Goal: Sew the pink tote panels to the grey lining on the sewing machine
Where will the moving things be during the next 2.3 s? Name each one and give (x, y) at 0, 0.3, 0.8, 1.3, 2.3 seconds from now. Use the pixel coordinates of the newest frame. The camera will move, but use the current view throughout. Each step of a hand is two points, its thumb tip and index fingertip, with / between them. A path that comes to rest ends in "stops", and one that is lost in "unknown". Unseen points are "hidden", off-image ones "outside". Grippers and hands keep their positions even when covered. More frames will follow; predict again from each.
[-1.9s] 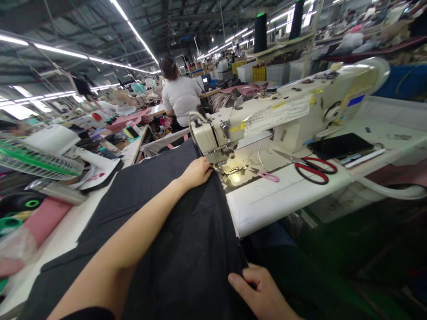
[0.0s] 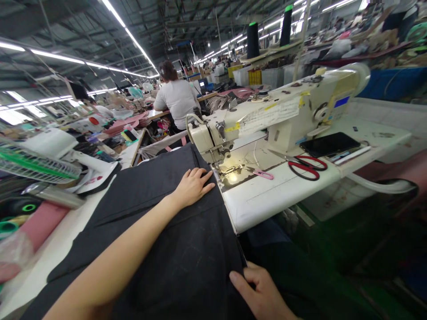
dark grey lining panel with zipper: (160, 242) (159, 245) (159, 255) (160, 251) (143, 267)

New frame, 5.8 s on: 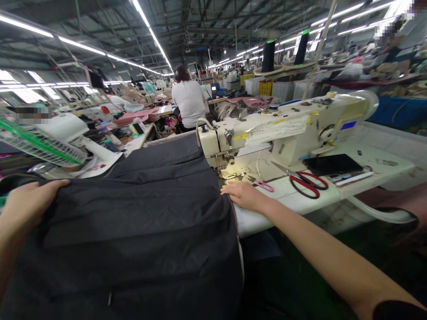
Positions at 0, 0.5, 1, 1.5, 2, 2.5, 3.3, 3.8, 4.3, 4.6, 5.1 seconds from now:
dark grey lining panel with zipper: (137, 227) (140, 223) (151, 227) (141, 249) (150, 267) (151, 265) (135, 269) (150, 256) (145, 242) (132, 240) (138, 233)
right hand: (226, 194)/(219, 196) (226, 190)/(216, 188) (224, 191)/(219, 189) (244, 293)/(239, 275) outside/(238, 296) (256, 315)/(243, 301) (264, 297)/(243, 295) (268, 301)/(250, 293) (258, 298)/(242, 296) (251, 292)/(240, 292) (250, 279)/(240, 282)

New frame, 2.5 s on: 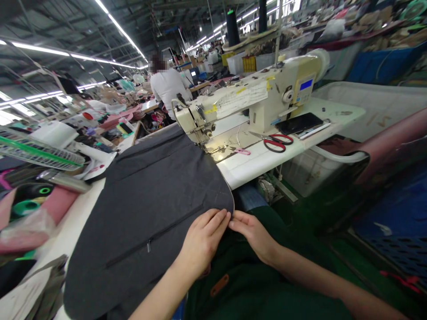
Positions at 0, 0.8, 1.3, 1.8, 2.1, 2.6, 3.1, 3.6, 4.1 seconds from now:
dark grey lining panel with zipper: (150, 206) (139, 210) (149, 203) (147, 204) (135, 200) (140, 197) (140, 190) (141, 177) (143, 167)
tote panel with pink straps: hidden hidden (196, 255) (184, 254) hidden hidden hidden hidden (178, 201)
left hand: (223, 231)/(231, 216) (219, 226)/(221, 212) unknown
right hand: (226, 223)/(220, 220) (234, 216)/(220, 217) (234, 214)/(226, 217) (227, 214)/(220, 219) (224, 213)/(221, 219) (225, 208)/(219, 214) (222, 199)/(217, 203) (216, 187)/(211, 190) (211, 175)/(208, 180)

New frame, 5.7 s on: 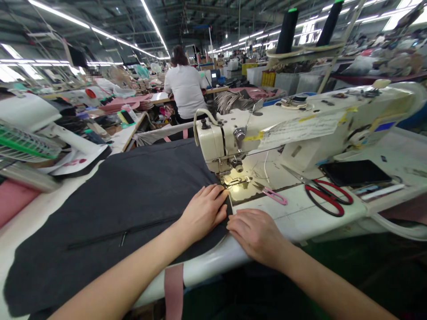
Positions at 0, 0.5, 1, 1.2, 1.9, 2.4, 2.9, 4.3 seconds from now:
dark grey lining panel with zipper: (123, 206) (124, 199) (124, 198) (123, 200) (124, 194) (128, 197) (130, 193) (133, 193)
tote panel with pink straps: (173, 284) (171, 273) (171, 273) (170, 275) (168, 265) (171, 270) (174, 255) (182, 252)
left hand: (225, 206)/(229, 195) (223, 201)/(226, 191) (222, 200)/(227, 190) (223, 200)/(227, 190) (220, 197)/(225, 188) (217, 214)/(225, 204) (216, 207)/(224, 198) (194, 216)/(201, 210)
right hand: (229, 227)/(227, 231) (225, 220)/(228, 225) (224, 219)/(226, 223) (224, 219)/(227, 222) (222, 213)/(226, 218) (225, 212)/(225, 216) (222, 205)/(222, 207) (229, 198)/(222, 193)

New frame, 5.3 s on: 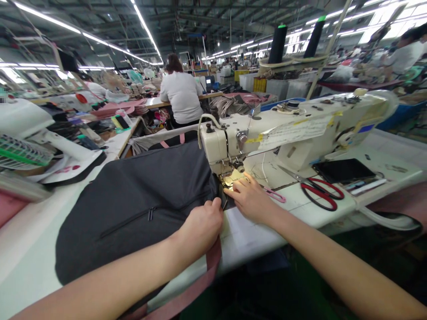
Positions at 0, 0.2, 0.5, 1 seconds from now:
dark grey lining panel with zipper: (140, 203) (138, 202) (135, 208) (145, 210)
tote panel with pink straps: (212, 262) (215, 253) (212, 247) (207, 243)
left hand: (211, 218)/(216, 217) (215, 215)/(218, 213) (203, 221)/(203, 209) (79, 189)/(84, 197)
right hand: (233, 196)/(226, 193) (232, 196)/(225, 192) (206, 209)/(196, 202) (199, 228)/(190, 218)

